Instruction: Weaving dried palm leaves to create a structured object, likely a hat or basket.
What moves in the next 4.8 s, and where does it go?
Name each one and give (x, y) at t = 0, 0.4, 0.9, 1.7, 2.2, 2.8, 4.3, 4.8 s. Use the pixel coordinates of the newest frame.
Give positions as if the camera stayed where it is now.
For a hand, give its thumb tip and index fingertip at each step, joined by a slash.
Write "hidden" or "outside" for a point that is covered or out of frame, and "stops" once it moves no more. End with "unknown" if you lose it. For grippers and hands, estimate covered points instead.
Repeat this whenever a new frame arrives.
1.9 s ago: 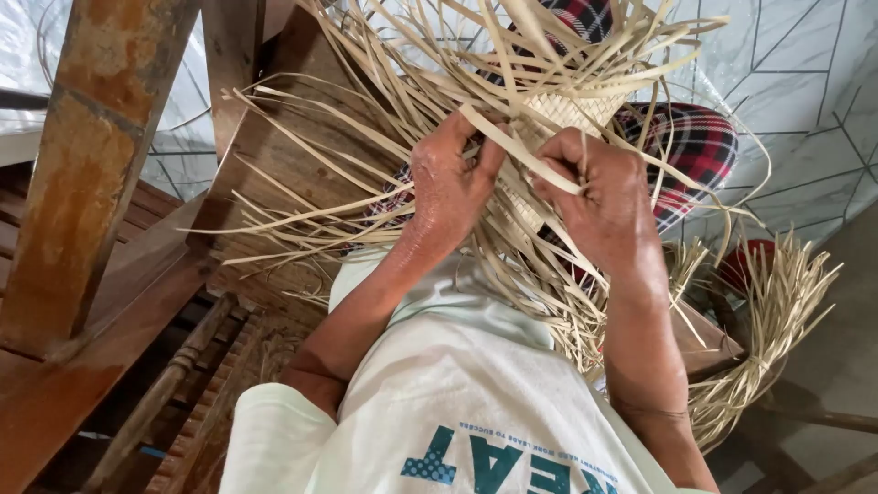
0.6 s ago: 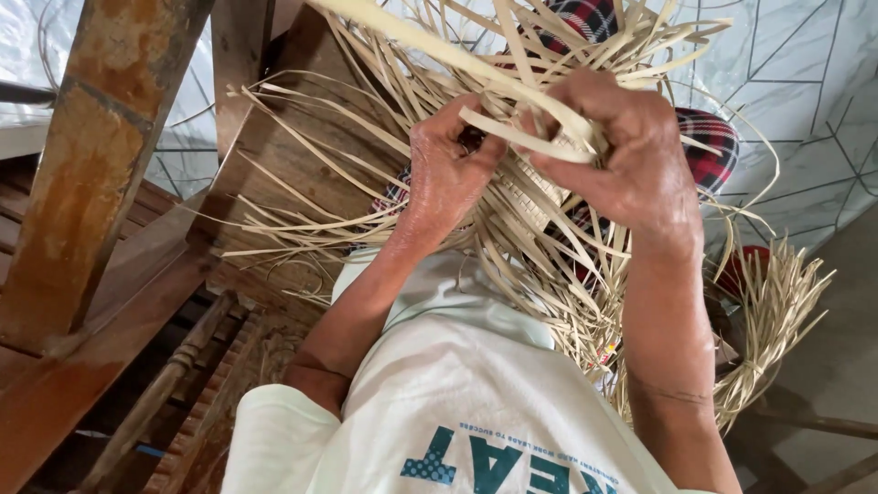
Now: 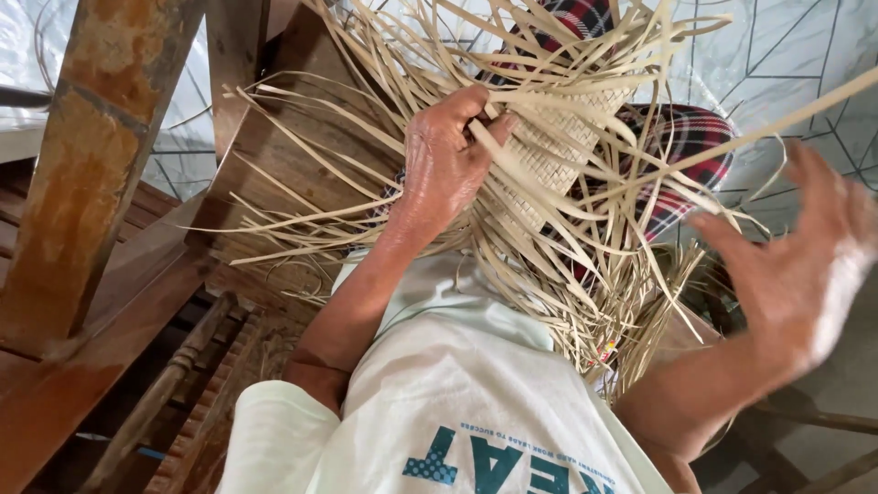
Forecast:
partly woven palm-leaf basket: (542, 151) (549, 141) (546, 138) (542, 133) (546, 140) (536, 160) (550, 164) (552, 156)
left hand: (511, 123)/(497, 121) (514, 118)/(497, 127) outside (501, 123)/(497, 126) (498, 124)/(494, 116) (523, 135)/(497, 144) (540, 132)/(526, 101) (527, 117)/(524, 121)
right hand: (680, 215)/(794, 143) (445, 267)/(488, 167) (467, 204)/(525, 141) (472, 210)/(527, 139) (632, 285)/(640, 235) (537, 113)/(523, 89) (479, 100)/(487, 92) (558, 146)/(566, 137)

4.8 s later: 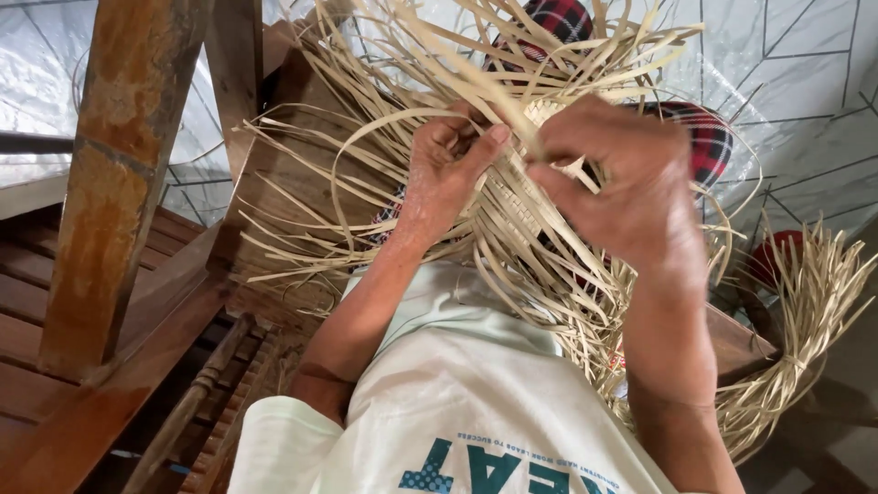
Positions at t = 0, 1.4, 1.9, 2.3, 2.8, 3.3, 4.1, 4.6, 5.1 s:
partly woven palm-leaf basket: (528, 172) (531, 160) (531, 160) (542, 154) (536, 159) (515, 158) (530, 160) stops
left hand: (503, 136)/(502, 140) (420, 177)/(397, 199) (217, 235)/(198, 250) (500, 171)/(477, 146) (478, 151)/(467, 149) (495, 139)/(462, 146) (498, 136)/(478, 145) (494, 143)/(482, 159) (490, 152)/(488, 154)
right hand: (531, 163)/(535, 155) (514, 139)/(521, 110) (513, 128)/(510, 105) (558, 111)/(552, 102) (561, 80)/(583, 74) (549, 91)/(551, 135) (526, 103)/(529, 101) (558, 101)/(532, 97) (558, 102)/(535, 95)

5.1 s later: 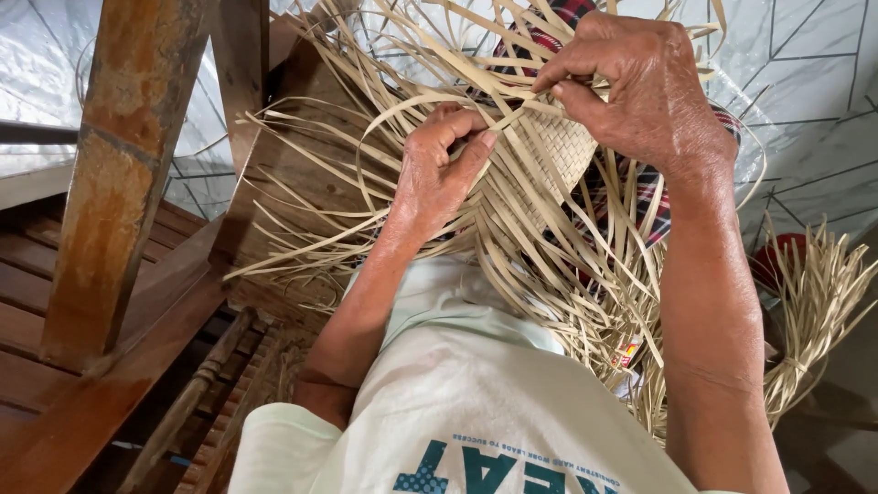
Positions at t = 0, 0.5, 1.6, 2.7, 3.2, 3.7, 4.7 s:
partly woven palm-leaf basket: (542, 154) (544, 153) (549, 142) (542, 140) (548, 141) (539, 175) (544, 171)
left hand: (494, 142)/(491, 145) (498, 145)/(490, 159) (494, 154)/(502, 146) (502, 128)/(511, 142) (509, 132)/(519, 138) (522, 151)/(522, 151) (515, 142)/(503, 147)
right hand: (565, 89)/(541, 82) (565, 92)/(539, 83) (517, 230)/(521, 228) (536, 147)/(539, 145) (544, 168)/(536, 194) (527, 115)/(525, 123) (513, 112)/(508, 86)

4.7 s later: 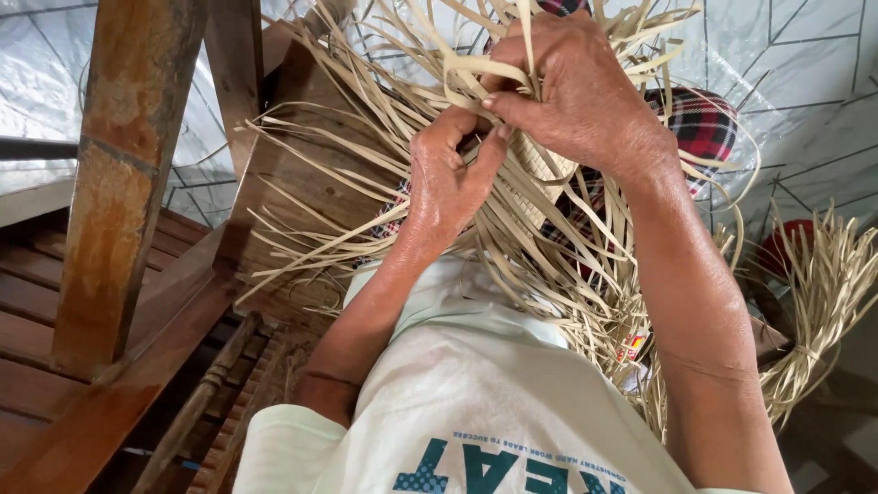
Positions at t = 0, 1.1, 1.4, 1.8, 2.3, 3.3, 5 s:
partly woven palm-leaf basket: (532, 165) (530, 163) (521, 150) (519, 141) (518, 151) (541, 134) (517, 126)
left hand: (502, 137)/(490, 143) (509, 141)/(506, 128) (492, 112)/(490, 110) (489, 122)/(490, 109) (504, 112)/(502, 115) (493, 105)/(494, 92) (450, 82)/(444, 123)
right hand: (498, 107)/(492, 82) (537, 141)/(538, 128) (549, 157)/(548, 142) (533, 139)/(541, 141) (524, 149)/(523, 145) (826, 233)/(810, 212) (594, 199)/(573, 183)

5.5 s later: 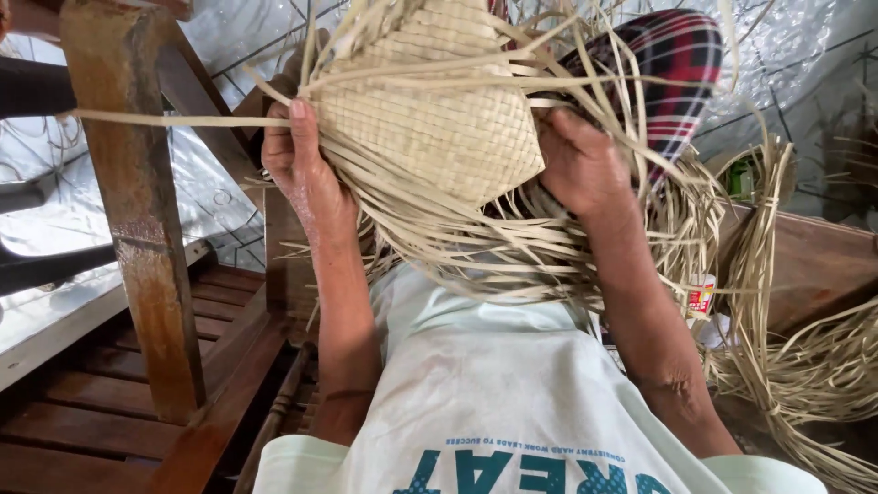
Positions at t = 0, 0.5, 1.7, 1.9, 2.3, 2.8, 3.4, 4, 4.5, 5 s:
partly woven palm-leaf basket: (432, 113) (459, 98) (485, 97) (492, 97) (503, 91) (486, 105) (499, 182) (517, 188) (535, 157) (537, 165)
left hand: (296, 98)/(312, 124) (323, 90)/(342, 102) (348, 114)/(353, 135) (350, 118)/(359, 135) (372, 119)/(387, 112) (397, 126)/(388, 115) (477, 168)/(465, 159) (497, 176)/(489, 161) (510, 175)/(508, 163) (516, 182)/(512, 167)
right hand: (566, 112)/(549, 116) (594, 169)/(594, 99) (605, 141)/(632, 105) (609, 138)/(636, 108) (613, 132)/(634, 104) (572, 133)/(571, 97) (473, 129)/(471, 116) (492, 160)/(482, 144) (340, 252)/(354, 265) (333, 266)/(322, 270)

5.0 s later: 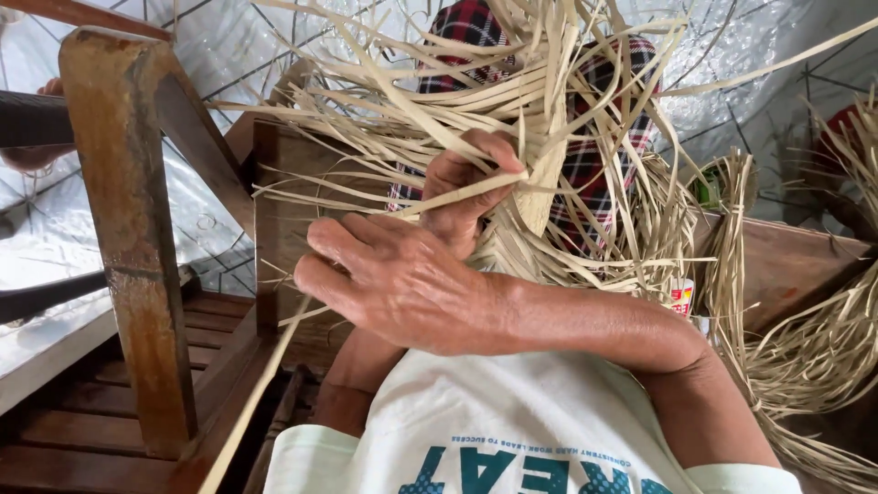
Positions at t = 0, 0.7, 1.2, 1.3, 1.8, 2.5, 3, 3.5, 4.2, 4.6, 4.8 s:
partly woven palm-leaf basket: (538, 165) (526, 149) (552, 107) (546, 112) (512, 127) (483, 118) (470, 126) (478, 92) (481, 103) (486, 95) (485, 91)
left hand: (517, 182)/(513, 167) (490, 144)/(480, 131) (491, 143)/(489, 125) (485, 138)/(485, 121) (439, 121)/(437, 106) (367, 146)/(367, 135) (353, 135)/(355, 148) (391, 123)/(402, 125) (400, 123)/(409, 124) (408, 119)/(415, 125) (410, 120)/(415, 116)
right hand: (340, 266)/(330, 268) (512, 364)/(525, 341) (451, 144)/(459, 145) (435, 140)/(438, 137) (356, 167)/(374, 180) (414, 193)/(423, 195) (548, 141)/(543, 140) (543, 98)/(554, 88) (505, 151)/(507, 104) (508, 150)/(497, 109) (503, 146)/(481, 111)

